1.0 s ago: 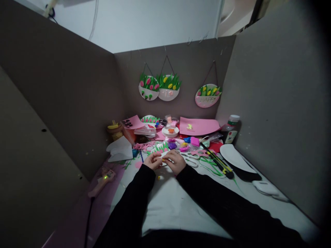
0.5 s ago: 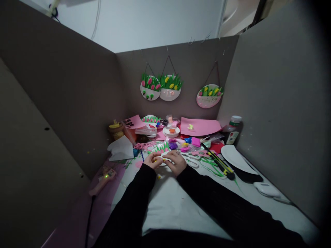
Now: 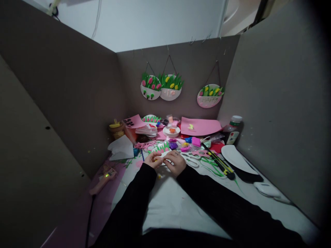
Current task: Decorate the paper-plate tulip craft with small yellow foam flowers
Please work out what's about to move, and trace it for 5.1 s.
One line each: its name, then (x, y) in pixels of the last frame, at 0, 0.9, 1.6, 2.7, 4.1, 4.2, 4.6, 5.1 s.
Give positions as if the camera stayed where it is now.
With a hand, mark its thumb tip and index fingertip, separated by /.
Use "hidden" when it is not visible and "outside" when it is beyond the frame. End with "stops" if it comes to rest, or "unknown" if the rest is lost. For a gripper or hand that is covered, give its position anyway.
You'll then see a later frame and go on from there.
left hand: (165, 159)/(161, 156) (163, 157)/(160, 164) (143, 140)/(148, 143) (146, 144)/(147, 147) stops
right hand: (165, 161)/(162, 161) (164, 160)/(160, 156) (162, 182)/(162, 183) (169, 187)/(163, 189) (170, 187)/(164, 189) (166, 189)/(163, 188) (169, 184)/(165, 187) (169, 185)/(163, 186)

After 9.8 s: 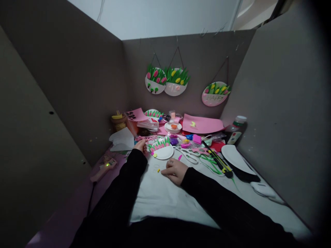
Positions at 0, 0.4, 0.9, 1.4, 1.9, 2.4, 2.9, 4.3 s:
small yellow foam clay piece: hidden hidden hidden (167, 179) (165, 179) (164, 180) (161, 174) (160, 170)
left hand: (147, 139)/(147, 141) (147, 139)/(147, 141) (147, 139)/(147, 141) (147, 138)/(147, 141) (147, 139)/(147, 141) (147, 139)/(147, 141) (147, 138)/(147, 141) (156, 167)/(154, 160)
right hand: (167, 174)/(162, 174) (166, 172)/(163, 172) (164, 174)/(164, 173) (170, 177)/(164, 180) (166, 181)/(161, 180) (162, 179)/(161, 178) (166, 174)/(162, 174) (164, 173)/(163, 173)

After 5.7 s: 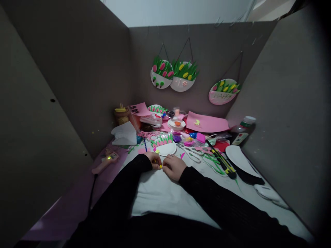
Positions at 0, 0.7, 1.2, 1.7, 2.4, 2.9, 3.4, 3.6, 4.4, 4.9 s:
yellow foam clay lump: hidden hidden hidden (156, 147) (158, 152) (162, 153) (159, 151) (157, 150) (161, 151) hidden
left hand: (160, 169)/(160, 165) (161, 161)/(160, 158) (154, 145)/(156, 142) (159, 149)/(157, 138) (163, 152)/(161, 147) (161, 150)/(156, 158) (161, 150)/(159, 156) (160, 152)/(162, 144) (162, 152)/(162, 148) (161, 148)/(161, 151)

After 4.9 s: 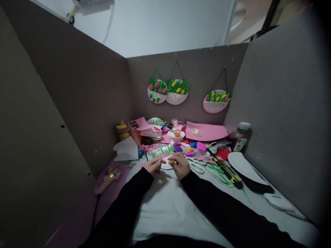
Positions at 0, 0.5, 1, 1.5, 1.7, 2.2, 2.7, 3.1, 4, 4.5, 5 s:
yellow foam clay lump: hidden hidden hidden (164, 152) (166, 152) (161, 150) (161, 149) (158, 149) (160, 150) (157, 150) (160, 152)
small yellow foam clay piece: (171, 162) (170, 163) (169, 164) (169, 165) (165, 162) (161, 161) hidden hidden hidden hidden (160, 162)
left hand: (163, 161)/(163, 164) (162, 162)/(158, 169) (152, 154)/(154, 152) (151, 144)/(162, 145) (150, 146)/(163, 146) (144, 147)/(157, 144) stops
right hand: (171, 161)/(169, 160) (164, 166)/(161, 161) (170, 163)/(169, 164) (169, 165)/(167, 164) (165, 168)/(162, 162) (161, 177)/(160, 160) (160, 175)/(159, 159) (160, 177)/(158, 162) (163, 179)/(158, 161) (160, 179)/(158, 161) (160, 180)/(158, 161)

